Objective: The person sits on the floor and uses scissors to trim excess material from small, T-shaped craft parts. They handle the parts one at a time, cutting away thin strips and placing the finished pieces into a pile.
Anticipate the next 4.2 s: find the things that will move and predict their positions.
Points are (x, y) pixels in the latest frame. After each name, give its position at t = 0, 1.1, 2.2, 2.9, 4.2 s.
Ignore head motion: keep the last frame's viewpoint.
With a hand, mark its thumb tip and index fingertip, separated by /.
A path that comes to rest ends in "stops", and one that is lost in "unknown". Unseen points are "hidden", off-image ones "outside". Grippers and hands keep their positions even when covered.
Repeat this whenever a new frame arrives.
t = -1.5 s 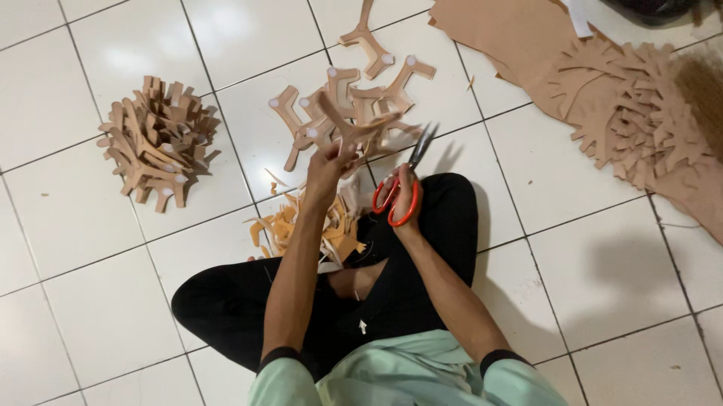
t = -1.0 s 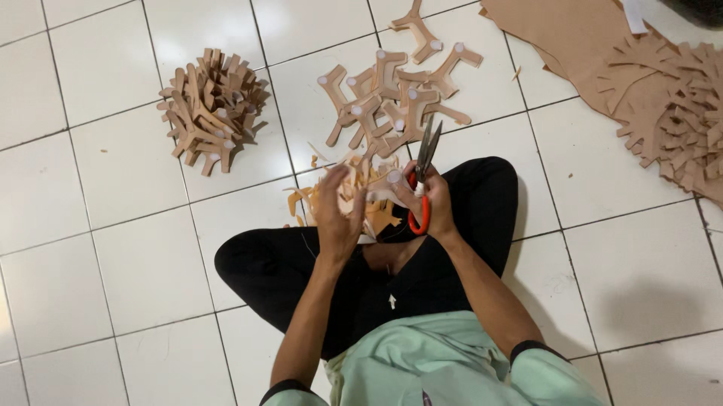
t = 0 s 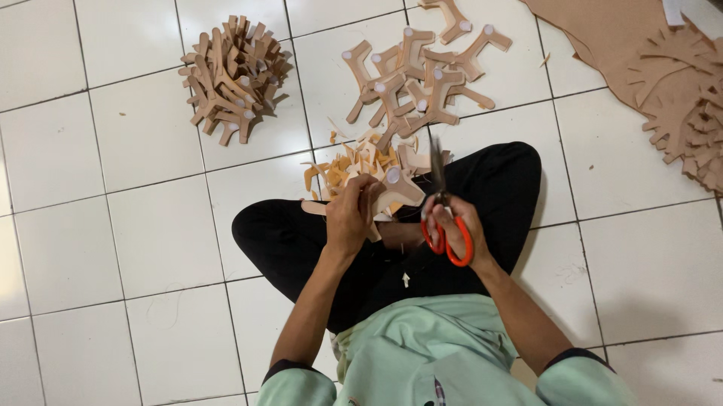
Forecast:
red-handled scissors: (443, 206) (422, 215) (436, 185) (436, 186) (431, 234)
tan branched craft part with white dot: (378, 196) (365, 168) (387, 158) (383, 178) (370, 178)
left hand: (377, 184)/(372, 179) (371, 187)/(362, 179) (393, 204)/(388, 190) (384, 199)/(384, 196) (367, 194)/(366, 191)
right hand: (441, 208)/(425, 216) (407, 231)/(426, 202) (409, 201)/(416, 185) (408, 205)/(416, 188) (438, 225)/(422, 246)

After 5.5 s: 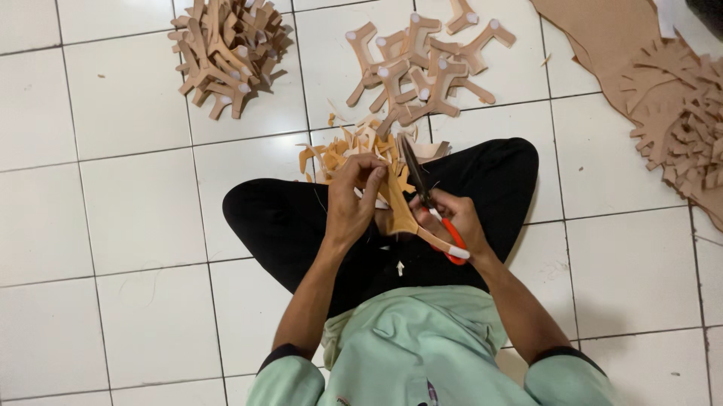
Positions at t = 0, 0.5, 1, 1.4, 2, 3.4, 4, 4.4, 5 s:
red-handled scissors: (430, 205) (430, 227) (433, 189) (441, 194) (418, 245) (426, 192) (417, 215) stops
tan branched craft part with white dot: (396, 203) (394, 213) (397, 188) (353, 177) (336, 180) (373, 174) (362, 141) (370, 143) (374, 148)
left hand: (382, 170)/(382, 166) (380, 176)/(379, 172) (367, 175)/(356, 172) (372, 177)/(370, 163) (358, 176)/(349, 158) (383, 194)/(377, 178) (363, 164)/(355, 135) (372, 171)/(364, 139) (369, 182)/(359, 168)
right hand: (417, 211)/(414, 204) (443, 228)/(419, 242) (408, 198)/(414, 191) (417, 198)/(423, 183) (405, 238)/(401, 248) (400, 199)/(409, 185) (414, 220)/(398, 219) (417, 222)/(412, 232) (405, 224)/(409, 226)

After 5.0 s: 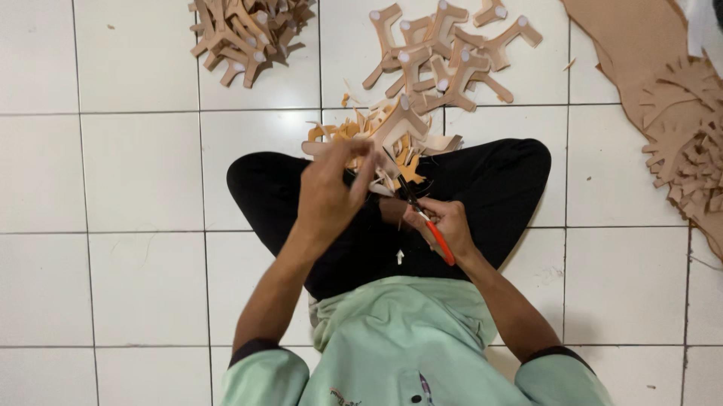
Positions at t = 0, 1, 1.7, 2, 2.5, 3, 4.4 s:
red-handled scissors: (420, 211) (420, 218) (418, 212) (420, 223) (433, 238) (429, 222) (433, 229)
tan branched craft part with white dot: (384, 132) (388, 135) (395, 148) (392, 164) (397, 177) (416, 181) (357, 177)
left hand: (375, 166)/(367, 150) (382, 162)/(377, 139) (396, 176)/(382, 139) (377, 152)/(377, 134) (374, 153)/(375, 135) (397, 172)/(394, 169) (386, 186)/(374, 157)
right hand: (406, 213)/(408, 216) (420, 216)/(404, 230) (420, 213)/(406, 227) (419, 225)/(406, 235) (420, 223)/(417, 244) (425, 210)/(405, 214) (427, 240)/(421, 235)

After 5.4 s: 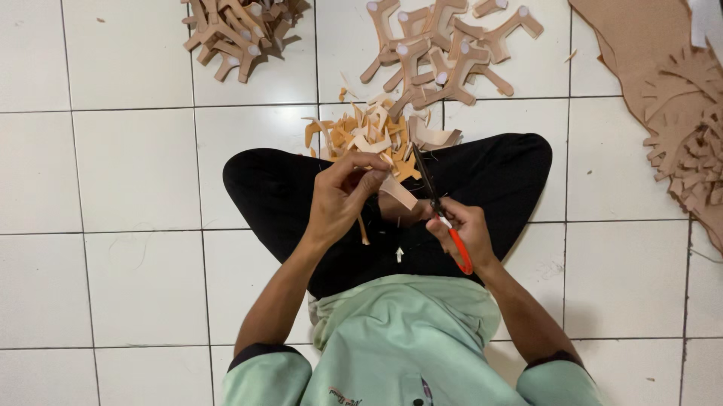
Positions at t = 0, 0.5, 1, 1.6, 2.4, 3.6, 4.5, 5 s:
red-handled scissors: (442, 214) (437, 223) (452, 192) (466, 163) (435, 145) (433, 172) (393, 191) (436, 159)
tan branched craft part with white dot: (378, 184) (382, 200) (366, 165) (301, 125) hidden hidden hidden hidden
tan branched craft part with white dot: (383, 34) (383, 34) (383, 34) (383, 34) (377, 31) (382, 155) (361, 139) (418, 155)
left hand: (381, 173)/(385, 165) (377, 187)/(382, 185) (371, 182)/(389, 160) (311, 121)/(302, 117) (353, 59)/(350, 62) (378, 138)/(369, 137) (353, 136)/(347, 131) (368, 149)/(364, 128)
right hand: (430, 226)/(427, 221) (416, 244)/(426, 201) (436, 197)/(442, 199) (461, 163)/(453, 176) (423, 136)/(423, 152) (411, 178)/(413, 169) (406, 189)/(373, 207) (405, 162)/(416, 146)

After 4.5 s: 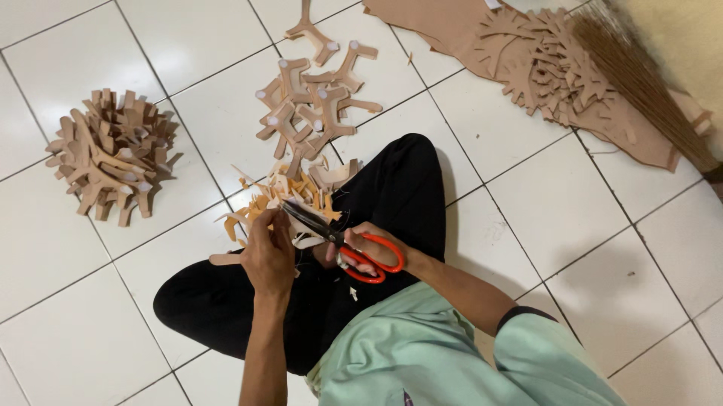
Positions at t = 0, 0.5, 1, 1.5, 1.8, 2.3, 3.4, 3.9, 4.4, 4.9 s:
red-handled scissors: (342, 240) (364, 193) (376, 198) (366, 221) (378, 207) (360, 218) (382, 200) (374, 244) (391, 212) (378, 181)
tan branched craft part with white dot: (269, 235) (330, 215) (280, 213) (289, 228) (280, 226) (293, 211) (277, 220) (277, 224) (290, 228) (320, 252)
left hand: (281, 214)/(274, 212) (301, 217)/(287, 202) (298, 212)/(293, 204) (307, 219)/(303, 210) (309, 220)/(299, 216) (326, 216)/(318, 207) (301, 214)/(299, 212) (300, 220)/(297, 216) (311, 227)/(309, 226) (328, 244)/(327, 243)
right hand: (350, 234)/(335, 262) (339, 210)/(341, 190) (356, 208)/(367, 181) (358, 241)/(368, 209) (363, 221)/(362, 208) (347, 224)/(347, 204) (361, 210)/(365, 191) (380, 237)/(376, 262) (389, 223)/(381, 230) (355, 197)/(359, 182)

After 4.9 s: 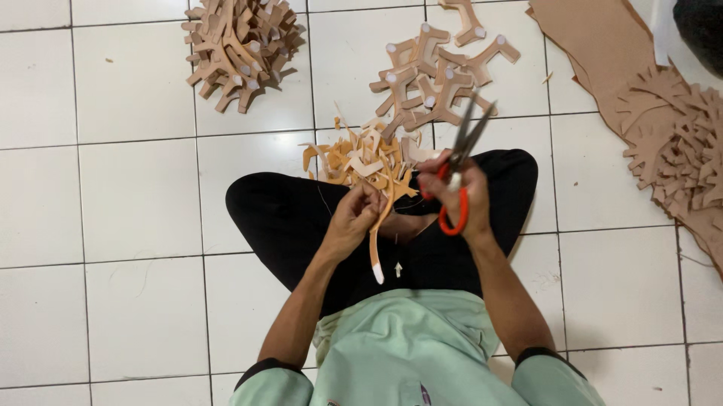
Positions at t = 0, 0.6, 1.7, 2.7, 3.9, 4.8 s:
red-handled scissors: (454, 170) (425, 210) (425, 224) (408, 224) (420, 222) (419, 227)
tan branched craft part with white dot: (382, 203) (399, 188) (391, 216) (340, 170) (342, 175) (372, 152)
left hand: (374, 207)/(374, 206) (392, 193)/(390, 178) (376, 189)/(377, 185) (359, 166)/(348, 156) (364, 183)/(374, 166) (376, 186)/(364, 152)
right hand: (425, 175)/(434, 163) (401, 201)/(418, 185) (407, 238)/(407, 235) (401, 228)/(400, 238) (422, 225)/(409, 230) (413, 238)/(410, 237)

